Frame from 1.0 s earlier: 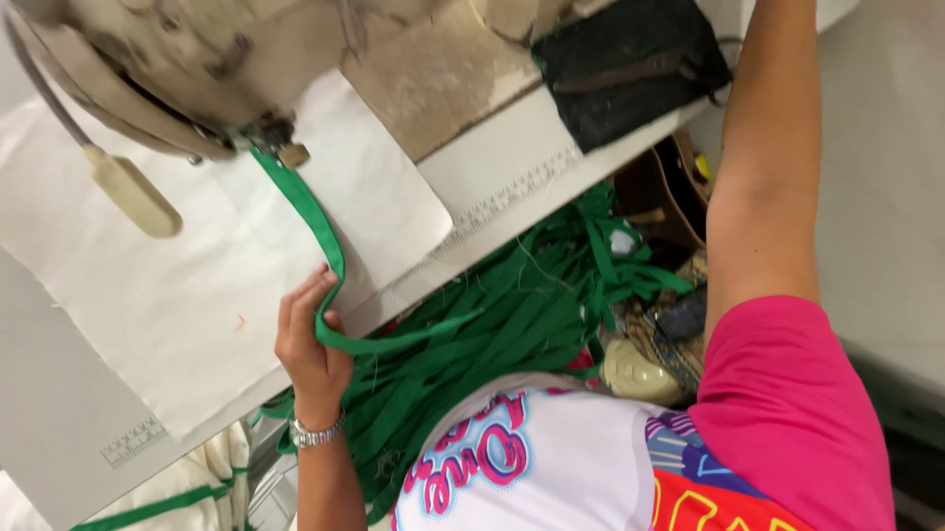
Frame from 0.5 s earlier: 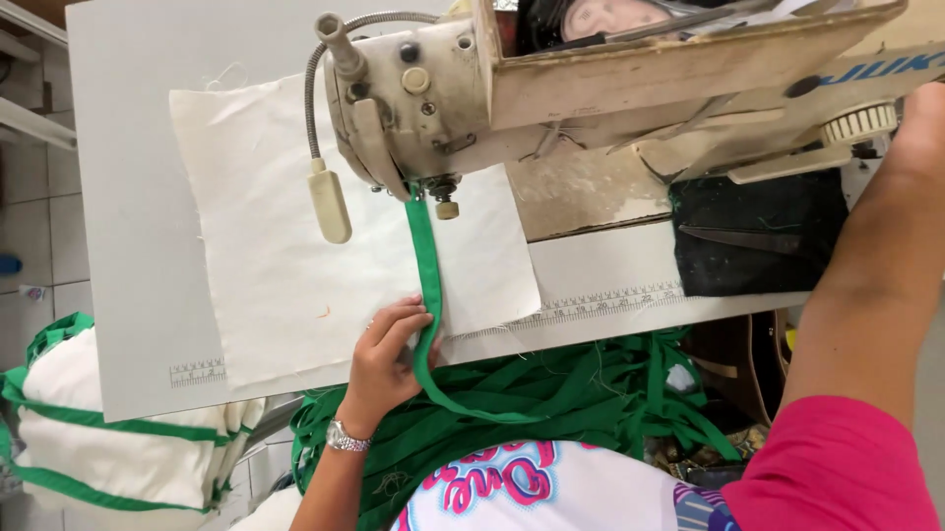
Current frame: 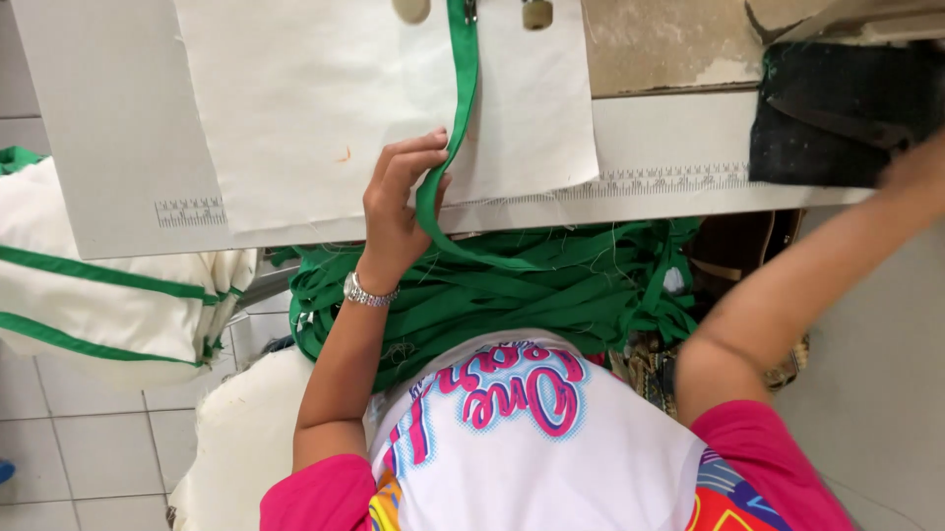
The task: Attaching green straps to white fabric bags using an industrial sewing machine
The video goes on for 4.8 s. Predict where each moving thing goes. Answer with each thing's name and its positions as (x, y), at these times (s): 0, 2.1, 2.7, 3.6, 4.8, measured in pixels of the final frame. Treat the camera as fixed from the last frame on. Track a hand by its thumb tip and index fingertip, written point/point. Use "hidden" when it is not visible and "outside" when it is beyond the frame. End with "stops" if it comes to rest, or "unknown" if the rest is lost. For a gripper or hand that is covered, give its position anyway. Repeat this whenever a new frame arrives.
white fabric bag panel: (376, 96) (370, 97) (352, 77) (298, 40) (361, 135)
green strap: (462, 103) (469, 124) (464, 124) (464, 108) (326, 43)
black scissors: (849, 127) hidden (829, 123) stops
left hand: (448, 172)/(450, 154) (467, 162)/(471, 144) (473, 150)/(466, 93) unknown

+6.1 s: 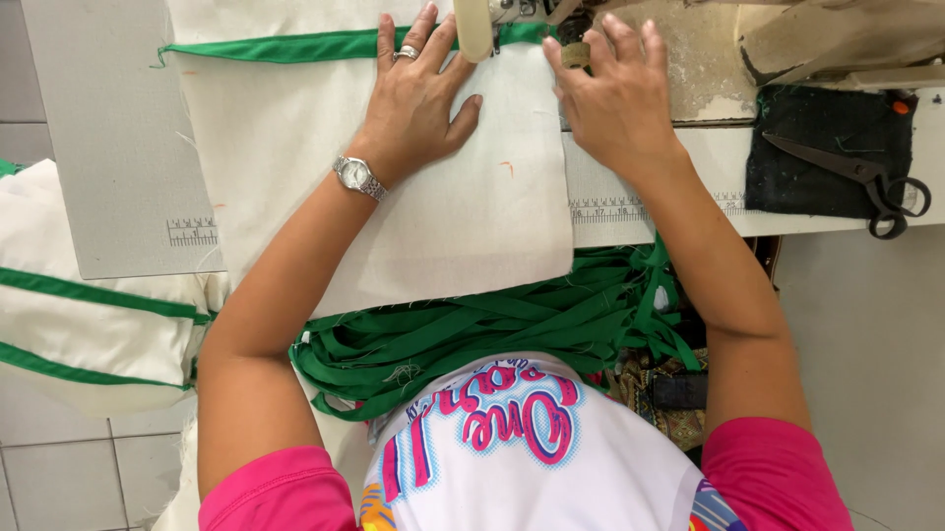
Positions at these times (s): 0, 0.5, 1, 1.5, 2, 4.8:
white fabric bag panel: (376, 140) (401, 150) (553, 148) (549, 143) (562, 142) (323, 62)
green strap: (347, 44) (666, 67) (494, 153) (494, 154) (496, 138) (746, 101)
left hand: (476, 98)/(479, 47) (444, 85)/(453, 30) (488, 158)/(496, 113) (503, 143)/(501, 85) (496, 172)/(497, 143) outside/(262, 5)
right hand: (562, 85)/(558, 52) (677, 105)/(673, 91) (526, 164)/(529, 108) (530, 167)/(534, 108) (523, 246)/(500, 230) (944, 343)/outside

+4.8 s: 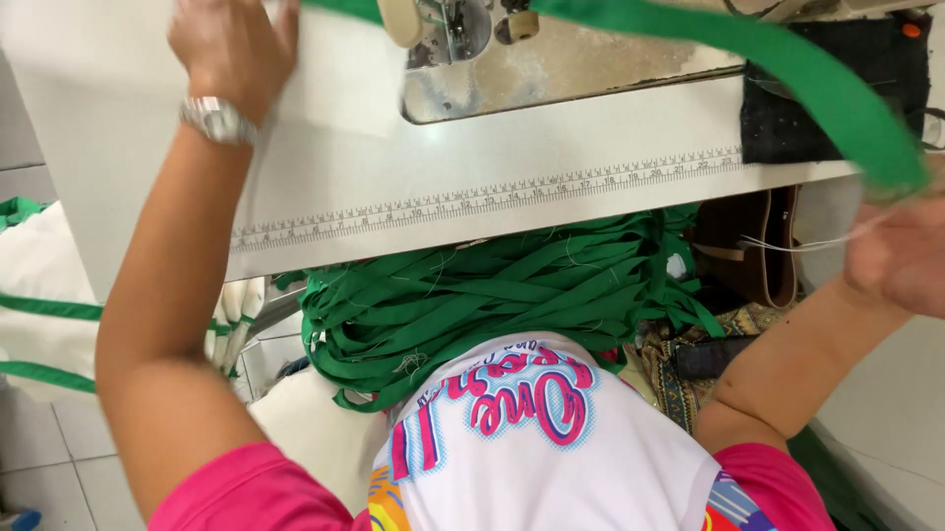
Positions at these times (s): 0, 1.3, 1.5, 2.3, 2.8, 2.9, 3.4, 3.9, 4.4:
white fabric bag panel: (303, 59) (423, 202) (436, 235) (451, 257) (451, 257) (451, 257) (461, 191) (455, 188) (471, 189)
green strap: (738, 37) (448, 327) (457, 341) (256, 439) (458, 330) (447, 328) (432, 308) (428, 285) (446, 295)
left hand: outside/(239, 12) (402, 340)/(405, 308) (433, 347)/(409, 343) (173, 409)/(174, 419) (368, 355)/(319, 349) (325, 335)/(277, 340) (369, 116)/(335, 124) (364, 114)/(347, 125) (409, 156)/(376, 116)
right hand: outside (466, 345)/(468, 309) (475, 337)/(485, 317) (517, 357)/(475, 278) (542, 332)/(548, 324) (555, 340)/(568, 336) (469, 378)/(470, 361) (487, 345)/(471, 315) (485, 118)/(493, 48)

